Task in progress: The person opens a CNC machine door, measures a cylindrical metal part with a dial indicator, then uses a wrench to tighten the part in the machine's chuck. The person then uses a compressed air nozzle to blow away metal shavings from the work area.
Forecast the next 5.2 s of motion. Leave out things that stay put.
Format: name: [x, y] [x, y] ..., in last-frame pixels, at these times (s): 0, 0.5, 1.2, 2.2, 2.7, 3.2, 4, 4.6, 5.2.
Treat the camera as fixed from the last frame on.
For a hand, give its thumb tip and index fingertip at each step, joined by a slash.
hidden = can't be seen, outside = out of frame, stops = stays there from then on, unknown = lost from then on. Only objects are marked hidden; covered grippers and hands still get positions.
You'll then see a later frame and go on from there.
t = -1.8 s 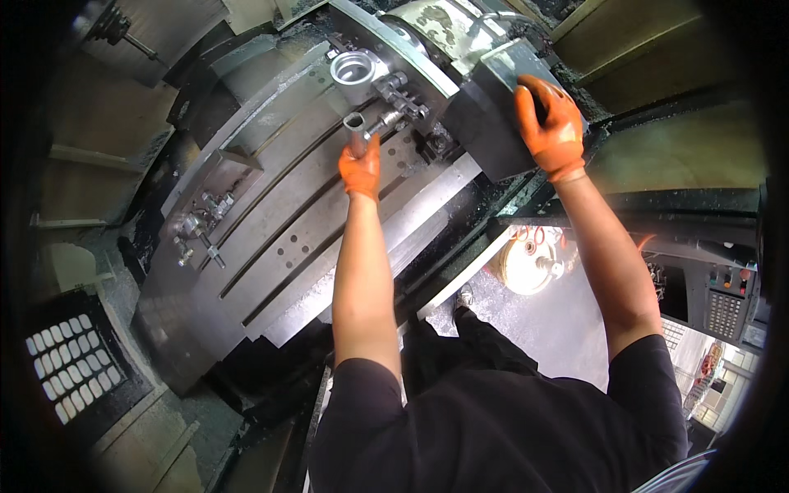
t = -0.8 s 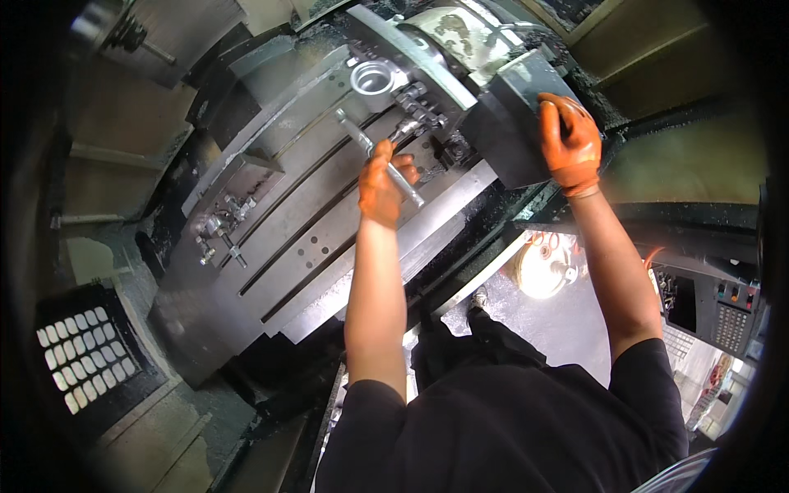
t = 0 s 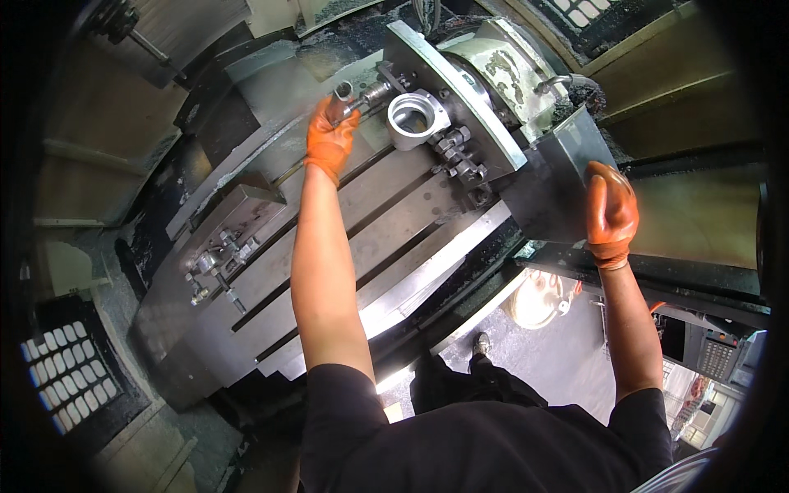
metal T-handle socket wrench: [337, 113] [333, 113] [345, 114] [320, 253] stops
cylindrical aluminum housing: [413, 118] [413, 118] [413, 118] [413, 118] [413, 118] [413, 118] [356, 146] [474, 333] [544, 335]
left hand: [358, 112]/[349, 97] [351, 105]/[344, 113] [362, 112]/[350, 92] [380, 100]/[376, 103] [397, 133]/[396, 130] [416, 156]/[439, 162] [374, 164]/[355, 139] [450, 324]/[454, 304] [442, 404]/[429, 399]
right hand: [597, 181]/[595, 169] [595, 182]/[594, 169] [596, 175]/[591, 165] [596, 180]/[593, 167] [591, 182]/[590, 171] [593, 179]/[591, 168] [590, 179]/[590, 169] [485, 343]/[494, 307] [538, 330]/[531, 334]

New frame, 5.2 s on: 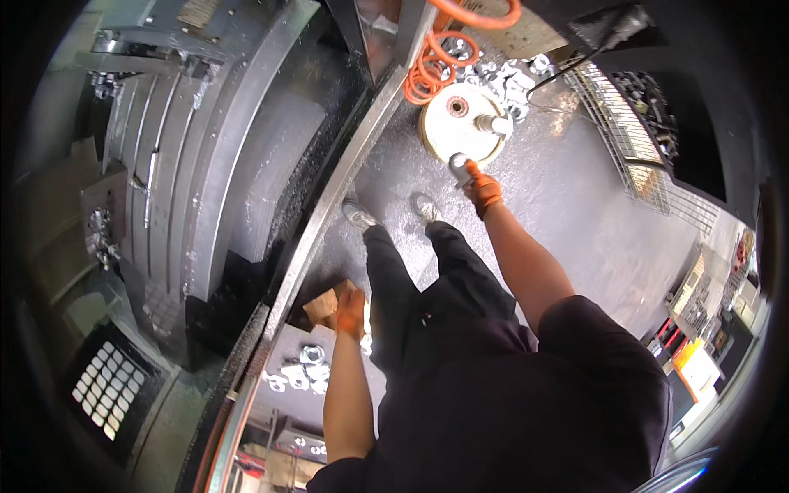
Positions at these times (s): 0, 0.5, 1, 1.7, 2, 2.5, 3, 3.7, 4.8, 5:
cylindrical aluminum housing: [461, 168] [482, 141] [464, 150] stops
cylindrical aluminum housing: [313, 356] [313, 356] [313, 356] [322, 340] [299, 325] [228, 299] [160, 277] [161, 311] [168, 325] [170, 319]
teal air blow gun with long nozzle: hidden hidden hidden hidden hidden hidden [137, 93] [209, 339] [183, 351] [176, 355]
left hand: [356, 292]/[353, 288] [386, 377]/[381, 381] [330, 360]/[331, 368] [326, 364]/[331, 359] [289, 378]/[281, 348] [203, 347]/[191, 317] [143, 329]/[135, 304] [145, 355]/[139, 339] [158, 368]/[149, 354] [161, 367]/[152, 348]
right hand: [464, 164]/[461, 173] [496, 137]/[485, 144] [467, 176]/[460, 170] [322, 357]/[317, 332] [288, 349]/[285, 320] unknown

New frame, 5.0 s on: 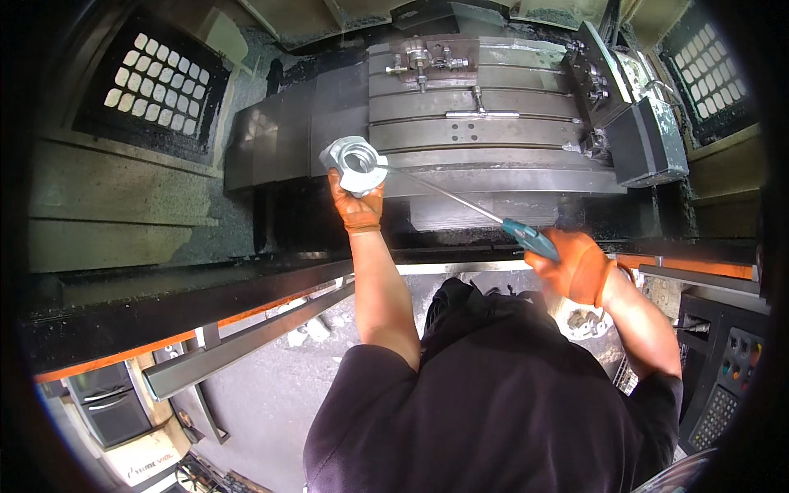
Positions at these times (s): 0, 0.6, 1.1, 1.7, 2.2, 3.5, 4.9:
cylindrical aluminum housing: [356, 164] [364, 167] [361, 159] [363, 169] [369, 177] [397, 192] [393, 208]
teal air blow gun with long nozzle: [528, 238] [524, 234] [518, 235] [511, 256] [618, 202] [642, 171] [745, 324]
left hand: [330, 172]/[342, 153] [345, 169]/[351, 158] [376, 160]/[329, 156] [346, 156]/[358, 156] [357, 167]/[369, 164] [387, 176]/[398, 174] [405, 211]/[417, 199]
right hand: [534, 263]/[541, 253] [533, 252]/[541, 241] [532, 253]/[533, 239] [519, 276]/[518, 256] [601, 218]/[606, 207] [636, 181]/[641, 187] [738, 300]/[748, 299]

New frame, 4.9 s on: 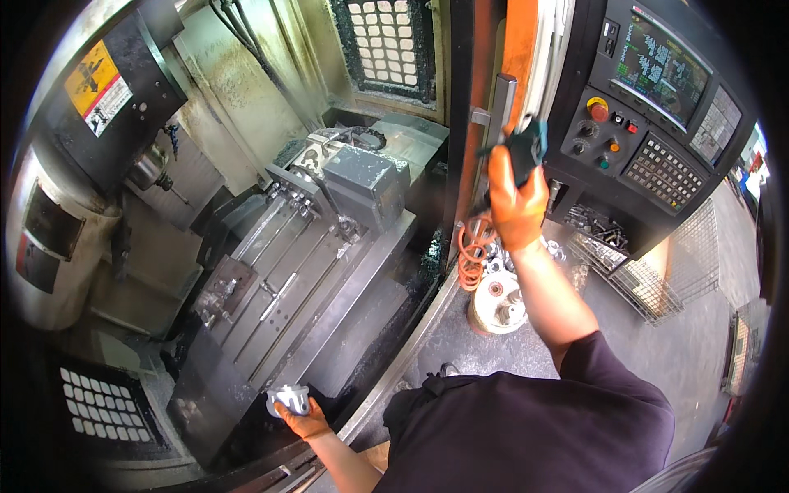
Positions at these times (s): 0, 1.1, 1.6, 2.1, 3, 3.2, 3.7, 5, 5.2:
cylindrical aluminum housing: [290, 401] [273, 214] [283, 202] [289, 203] stops
left hand: [276, 401]/[280, 387] [282, 218]/[268, 214] [294, 205]/[281, 197] [300, 208]/[283, 199] [284, 206]/[274, 199] [296, 194]/[288, 188] [282, 181]/[289, 187] [276, 190]/[291, 199] [283, 191]/[293, 195]
right hand: [491, 161]/[499, 140] [306, 176]/[302, 166] [306, 177]/[301, 168] [306, 180]/[300, 170] [318, 212]/[294, 198] stops

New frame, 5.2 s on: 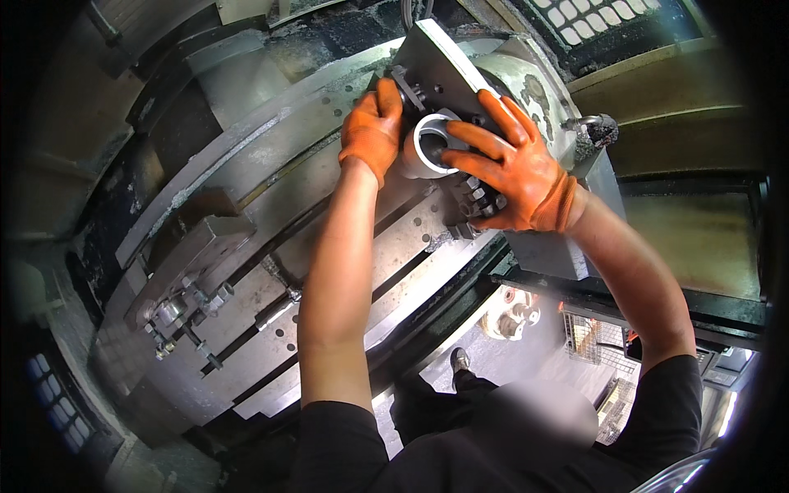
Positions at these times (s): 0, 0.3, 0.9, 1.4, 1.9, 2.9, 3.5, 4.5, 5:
left hand: [389, 90]/[393, 103] [388, 79]/[388, 101] [377, 96]/[391, 115] [466, 207]/[470, 175] [505, 186]/[477, 164] [471, 196]/[461, 175] [474, 192]/[462, 173] [473, 194]/[464, 183] [466, 180]/[458, 193]
right hand: [489, 217]/[454, 161] [491, 216]/[453, 158] [484, 208]/[448, 151] [473, 202]/[443, 138] [482, 194]/[446, 135] [489, 178]/[446, 126] [492, 177]/[445, 126] [483, 192]/[443, 127] [485, 196]/[445, 135]

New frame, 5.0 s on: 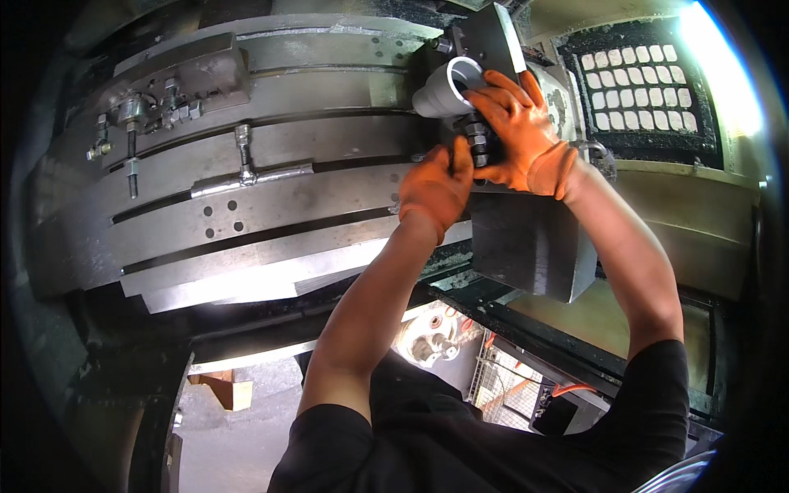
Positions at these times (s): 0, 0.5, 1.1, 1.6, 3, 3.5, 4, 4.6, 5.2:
metal T-handle socket wrench: [248, 176] [248, 176] [258, 175] [382, 167] [404, 154] [336, 127] [372, 45] [392, 49] [375, 41]
left hand: [467, 147]/[451, 162] [411, 152]/[410, 152] [265, 182]/[262, 162] [404, 142]/[406, 156] [429, 136]/[424, 143] [366, 102]/[361, 117] [389, 10]/[386, 36] [399, 21]/[398, 39] [399, 25]/[379, 41]
right hand: [479, 168]/[472, 92] [485, 164]/[473, 90] [481, 161]/[468, 88] [483, 157]/[469, 86] [475, 165]/[469, 91] [471, 170]/[465, 98] [468, 174]/[460, 100] stops

